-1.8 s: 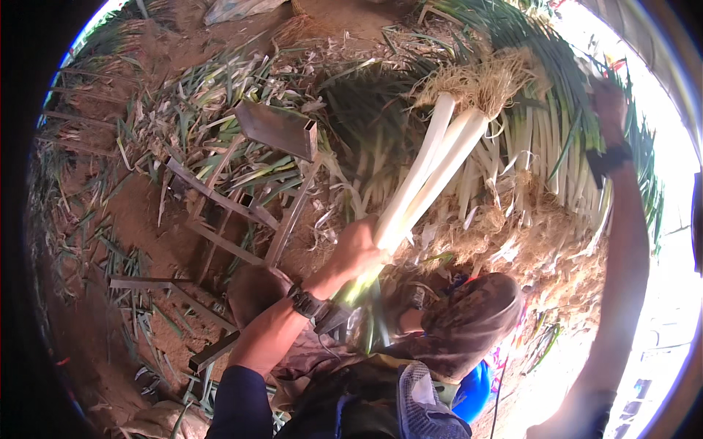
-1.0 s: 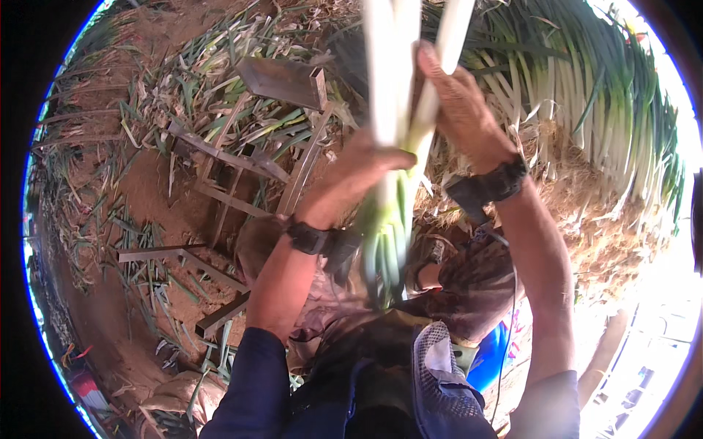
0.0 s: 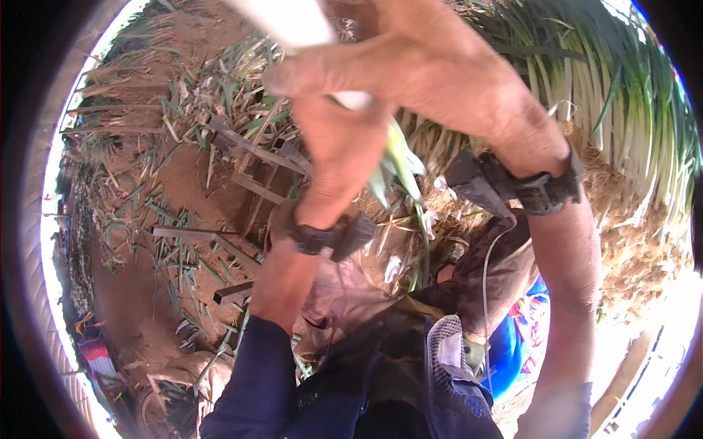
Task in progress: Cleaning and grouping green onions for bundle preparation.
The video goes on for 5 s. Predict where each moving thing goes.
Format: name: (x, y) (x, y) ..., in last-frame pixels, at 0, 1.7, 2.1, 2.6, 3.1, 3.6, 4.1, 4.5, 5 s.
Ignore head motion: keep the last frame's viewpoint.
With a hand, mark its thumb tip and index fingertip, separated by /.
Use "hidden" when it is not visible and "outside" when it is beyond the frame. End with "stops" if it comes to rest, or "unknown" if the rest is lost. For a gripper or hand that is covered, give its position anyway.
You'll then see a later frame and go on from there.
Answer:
bunch of peeled green onions: (351, 93) (266, 168) (262, 166) stops
left hand: (389, 71)/(343, 43) (262, 168)/(258, 170) (277, 189)/(258, 167) (292, 228)/(294, 216) (296, 238)/(295, 232) (381, 292)/(384, 295) (376, 260)/(382, 268) (374, 243)/(380, 249) (295, 232)/(298, 230)
right hand: (337, 58)/outside (294, 123)/(294, 123) (291, 116)/(290, 119) (345, 145)/(338, 149) (360, 218)/(358, 216) (392, 194)/(387, 191) (386, 188)/(384, 187) (389, 177)/(387, 180) (379, 169)/(371, 161)

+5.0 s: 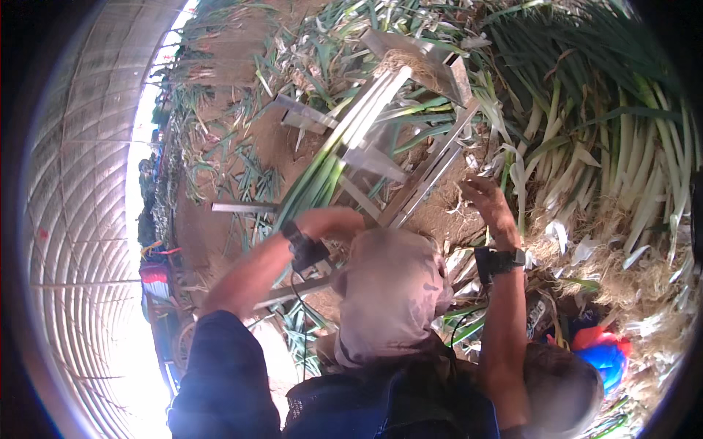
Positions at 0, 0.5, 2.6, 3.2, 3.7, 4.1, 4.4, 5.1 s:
bunch of peeled green onions: (341, 143) (341, 147) (354, 134) (347, 137) (342, 141) (350, 142) (360, 131) (336, 147)
left hand: (358, 246)/(364, 242) (348, 161)/(344, 153) (378, 131)/(373, 123) (364, 136)/(367, 112) (372, 138)/(369, 114) (374, 138)/(370, 113) (361, 141)/(359, 119) (323, 137)/(327, 114)
right hand: (477, 192)/(470, 174) (442, 163)/(440, 160) (494, 200)/(501, 172) (397, 113)/(392, 100) (397, 66)/(394, 67) (393, 16)/(387, 14) (462, 40)/(456, 40) (607, 196)/(611, 174)

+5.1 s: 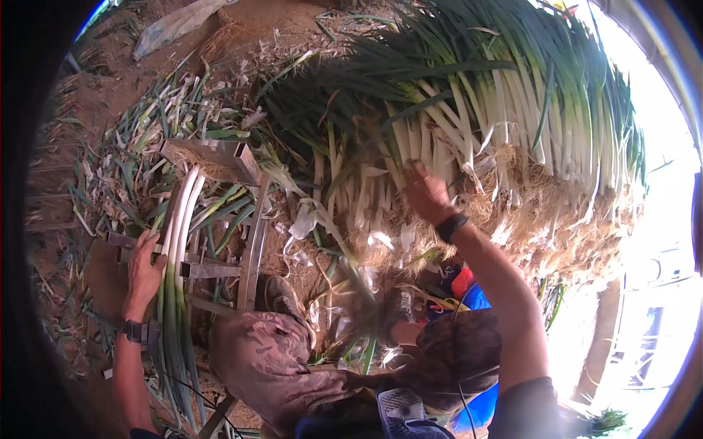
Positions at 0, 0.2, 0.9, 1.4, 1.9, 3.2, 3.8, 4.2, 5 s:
bunch of thick green onions: hidden hidden (388, 179) (339, 236) (334, 208) (335, 242) (309, 248) (309, 255) (322, 261)
thin single green onion: hidden hidden hidden hidden hidden hidden (401, 137) (329, 206) (332, 187)
left hand: (161, 259)/(157, 235) (145, 282)/(139, 255) (368, 379)/(364, 355) (340, 311)/(354, 296) (361, 302)/(357, 294) (356, 302)/(362, 296) (358, 306)/(358, 300) (360, 312)/(360, 302) (356, 306)/(359, 308)
right hand: (412, 187)/(409, 170) (472, 164)/(480, 141) (396, 240)/(399, 238) (368, 313)/(367, 299) (361, 279)/(367, 269) (388, 314)/(388, 316) (410, 218)/(419, 220) (381, 295)/(396, 288) (384, 271)/(390, 269)

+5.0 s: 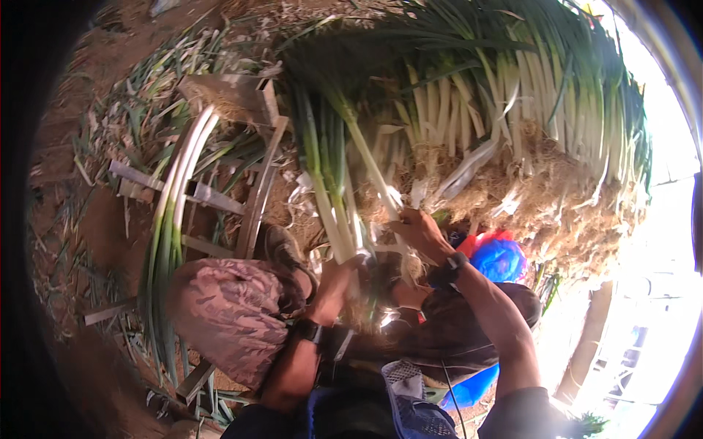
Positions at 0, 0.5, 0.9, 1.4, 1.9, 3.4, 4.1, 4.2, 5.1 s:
bunch of thick green onions: (331, 209) (339, 197) (336, 204) (333, 197) (334, 199) (471, 297) (424, 275) (426, 272) (361, 234)
single leafy green onion: hidden hidden (425, 121) (351, 140) stops
left hand: (362, 258)/(364, 262) (374, 268)/(372, 265) (372, 265)/(369, 263) (371, 264)/(369, 260) (373, 266)/(370, 266) (318, 298)/(254, 111) (430, 276)/(428, 231) (428, 278)/(428, 236) (371, 273)/(369, 249)
right hand: (393, 226)/(398, 225) (485, 143)/(491, 144) (420, 194)/(427, 198) (460, 149)/(468, 143) (433, 143)/(442, 143) (476, 308)/(462, 166) unknown

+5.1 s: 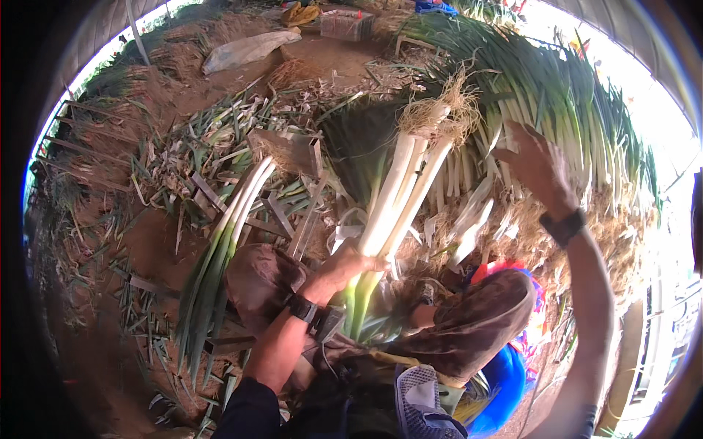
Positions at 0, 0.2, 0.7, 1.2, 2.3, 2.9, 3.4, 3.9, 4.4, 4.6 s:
bunch of thick green onions: (379, 239) (387, 246) (396, 235) (414, 247) (210, 112) (86, 203) (244, 224) (241, 221) (249, 225) (247, 227)
left hand: (386, 267)/(386, 254) (395, 273)/(396, 256) (419, 248)/(415, 224) (406, 224)/(425, 190) (211, 76)/(201, 57) (96, 207)/(88, 159) (250, 238)/(239, 223) (253, 239)/(244, 209) (256, 247)/(252, 216) (249, 257)/(249, 227)
right hand: (499, 154)/(508, 123) (463, 128)/(463, 130) (447, 174)/(422, 146) (471, 143)/(420, 111) (379, 127)/(335, 33) (367, 156)/(357, 145) (347, 252)/(346, 252) (330, 262)/(326, 262) (384, 227)/(387, 222) (436, 203)/(439, 191)

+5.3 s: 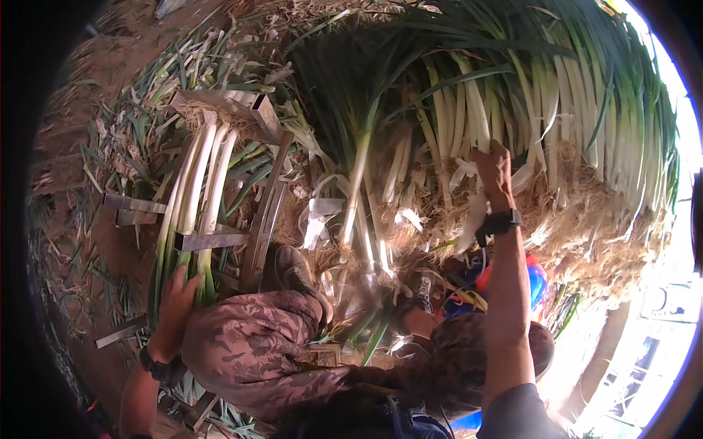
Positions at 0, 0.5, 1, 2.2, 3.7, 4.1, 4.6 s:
small bunch of green onions with roots: hidden (438, 111) (407, 135) (342, 193) (329, 189) (357, 207) (359, 205)
left hand: (200, 302)/(196, 276) (215, 333)/(213, 317) (209, 366)/(205, 351) (373, 255)/(377, 257) (368, 272)/(367, 273) (382, 283)/(382, 280) (380, 285)/(378, 276)
right hand: (474, 153)/(476, 151) (423, 152)/(440, 145) (364, 216)/(385, 212) (384, 298)/(387, 285) (414, 198)/(421, 203) (377, 327)/(368, 316) (429, 223)/(444, 217)

